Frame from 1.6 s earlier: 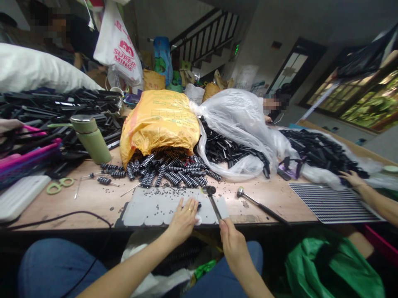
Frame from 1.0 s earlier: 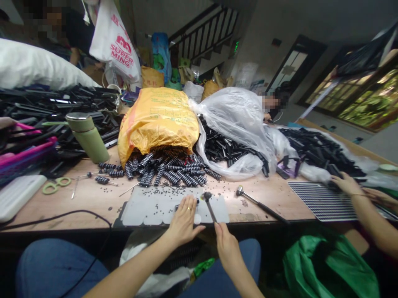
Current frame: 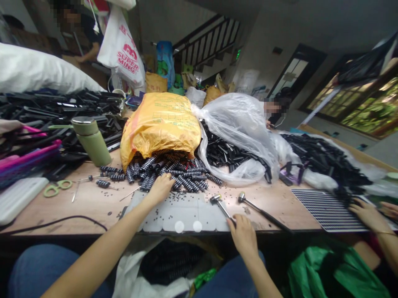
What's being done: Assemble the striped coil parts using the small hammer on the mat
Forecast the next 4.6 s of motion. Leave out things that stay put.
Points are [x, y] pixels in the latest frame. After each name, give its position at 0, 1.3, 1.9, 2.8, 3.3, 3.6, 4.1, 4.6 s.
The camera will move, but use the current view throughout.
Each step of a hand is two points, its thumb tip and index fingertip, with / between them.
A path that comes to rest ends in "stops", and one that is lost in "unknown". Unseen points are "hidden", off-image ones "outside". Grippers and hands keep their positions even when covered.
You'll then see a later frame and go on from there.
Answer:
striped coil part: hidden [154, 197] [137, 199] [162, 199] [178, 200] [184, 200] [183, 218] [194, 213]
black plastic strip: hidden hidden hidden hidden [187, 194] [191, 210] [187, 215] [197, 212]
left hand: [169, 183]/[173, 184] [158, 196]/[158, 188] [144, 193]/[147, 190] [164, 188]/[168, 187] [189, 191]/[184, 197] [191, 199]/[190, 202] [190, 198]/[191, 202] [193, 215]/[199, 204]
right hand: [229, 218]/[232, 218] [177, 192]/[175, 190] [201, 192]/[200, 193] [218, 160]/[222, 161] [191, 202]/[195, 194] [185, 230]/[192, 190] [179, 239]/[191, 195] [191, 224]/[201, 200]

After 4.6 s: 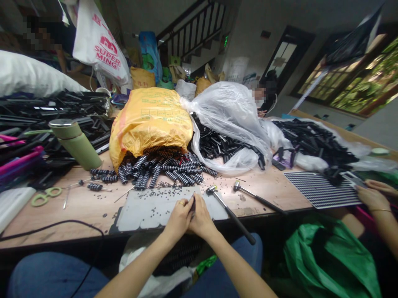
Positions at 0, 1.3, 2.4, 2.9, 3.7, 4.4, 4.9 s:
small hammer with black grip: [231, 214] [215, 210] [233, 206] [233, 206] [233, 206] [232, 209] [217, 219]
striped coil part: [190, 207] [188, 215] hidden hidden hidden hidden hidden
black plastic strip: [193, 205] [192, 214] hidden hidden hidden hidden hidden
striped coil part: hidden hidden hidden [180, 188] [182, 209] [189, 206] [190, 204]
black plastic strip: hidden hidden [202, 171] [190, 191] [187, 206] [192, 203] [192, 202]
left hand: [189, 209]/[194, 198] [189, 212]/[192, 206] unknown
right hand: [187, 218]/[195, 193] [212, 204]/[214, 212] [203, 161]/[200, 165] [187, 207]/[192, 175] [182, 228]/[190, 186] [218, 206]/[222, 199] [214, 217]/[211, 227]

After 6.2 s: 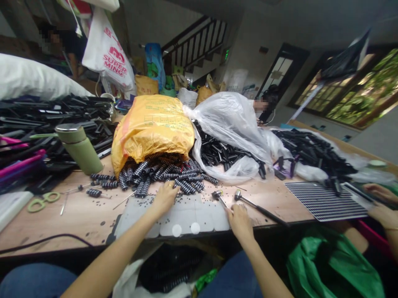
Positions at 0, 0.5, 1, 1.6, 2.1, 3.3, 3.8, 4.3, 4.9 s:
striped coil part: hidden hidden [176, 207] [164, 208] [161, 207] [166, 204] [166, 203] [187, 201] [196, 218]
black plastic strip: hidden hidden hidden hidden hidden hidden hidden [199, 191] [202, 217]
left hand: [175, 195]/[181, 192] [180, 191]/[181, 194] [177, 209]/[181, 202] [165, 211]/[169, 200] [166, 204]/[168, 199] [169, 204]/[170, 197] [170, 202]/[170, 194] [196, 191]/[192, 195] [203, 200]/[204, 199]
right hand: [228, 208]/[230, 212] [205, 200]/[206, 200] [178, 190]/[180, 176] [193, 173]/[195, 174] [192, 173]/[192, 172] [211, 181]/[209, 177] [224, 164]/[226, 163] [208, 205]/[208, 200] [194, 246]/[207, 197]

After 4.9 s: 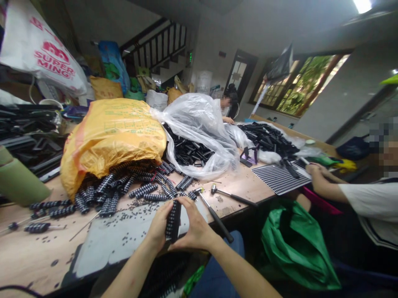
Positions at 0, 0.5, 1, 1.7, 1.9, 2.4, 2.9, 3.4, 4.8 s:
small hammer with black grip: [214, 215] [214, 215] [214, 215] [209, 223] [206, 224] [185, 236] [193, 220] [218, 208] [219, 211]
striped coil part: [170, 223] [176, 225] [177, 220] [169, 220] [168, 223] [159, 229] [159, 222] hidden hidden
black plastic strip: [176, 220] [180, 223] [179, 220] [171, 217] [170, 220] [159, 227] [159, 220] hidden hidden
left hand: [176, 202]/[178, 201] [183, 206]/[183, 209] [173, 222]/[177, 214] [163, 224]/[172, 216] [161, 226]/[173, 217] [183, 242]/[176, 218] [178, 228]/[174, 210] [157, 193]/[156, 192] [163, 207]/[168, 203]
right hand: [171, 252]/[179, 199] [172, 254]/[182, 201] [172, 236]/[182, 205] [206, 218]/[206, 223] [203, 225]/[201, 233] [182, 235]/[181, 245] [190, 219]/[191, 229] [215, 200]/[218, 202] [170, 218]/[177, 192]

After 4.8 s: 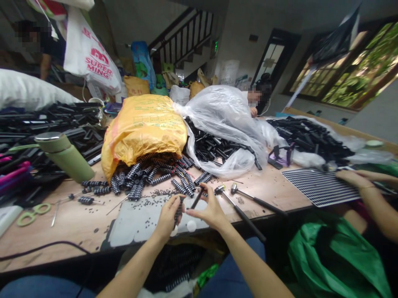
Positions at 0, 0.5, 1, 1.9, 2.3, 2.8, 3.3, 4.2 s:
small hammer with black grip: [239, 212] [239, 212] [239, 212] [226, 223] [213, 225] [199, 232] [196, 224] hidden
striped coil part: [178, 210] [178, 225] [183, 224] [186, 213] [188, 213] [177, 214] [177, 211] hidden
black plastic strip: [197, 199] [182, 222] [187, 220] [189, 210] [191, 210] [177, 212] [177, 209] hidden
left hand: [182, 200]/[186, 196] [185, 201]/[188, 204] [189, 204]/[193, 208] [184, 216]/[190, 209] [200, 232]/[194, 208] [199, 229]/[194, 208] [192, 219]/[192, 202] [170, 178]/[169, 176]
right hand: [187, 211]/[196, 187] [177, 251]/[182, 198] [180, 248]/[189, 199] [225, 223]/[222, 231] [212, 225]/[210, 234] [200, 232]/[196, 239] [196, 223]/[198, 231] [219, 180]/[219, 181]

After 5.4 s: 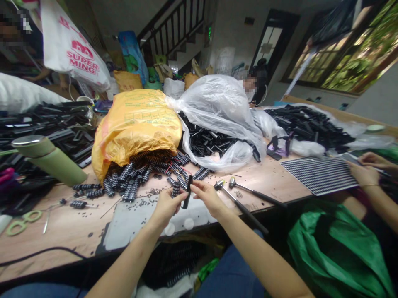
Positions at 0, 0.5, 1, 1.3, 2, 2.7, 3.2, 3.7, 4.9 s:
small hammer with black grip: [241, 207] [241, 207] [241, 207] [241, 207] [240, 206] [203, 231] [223, 210] [238, 202] [243, 205]
striped coil part: [175, 191] [174, 211] [177, 221] [180, 221] [186, 212] [177, 217] [190, 220] hidden hidden
black plastic strip: [188, 192] [187, 210] [181, 217] [184, 218] [189, 209] [177, 215] [192, 218] hidden hidden
left hand: [188, 193]/[184, 195] [179, 193]/[183, 192] [183, 199]/[185, 203] [185, 202]/[190, 206] [182, 217]/[191, 208] [203, 234]/[195, 208] [188, 222]/[194, 214] unknown
right hand: [190, 192]/[187, 182] [187, 228]/[190, 187] [179, 242]/[182, 194] [181, 239]/[186, 196] [237, 203]/[238, 204] [204, 228]/[202, 236] [222, 210]/[224, 218] [235, 191]/[237, 192] [188, 220]/[189, 181]

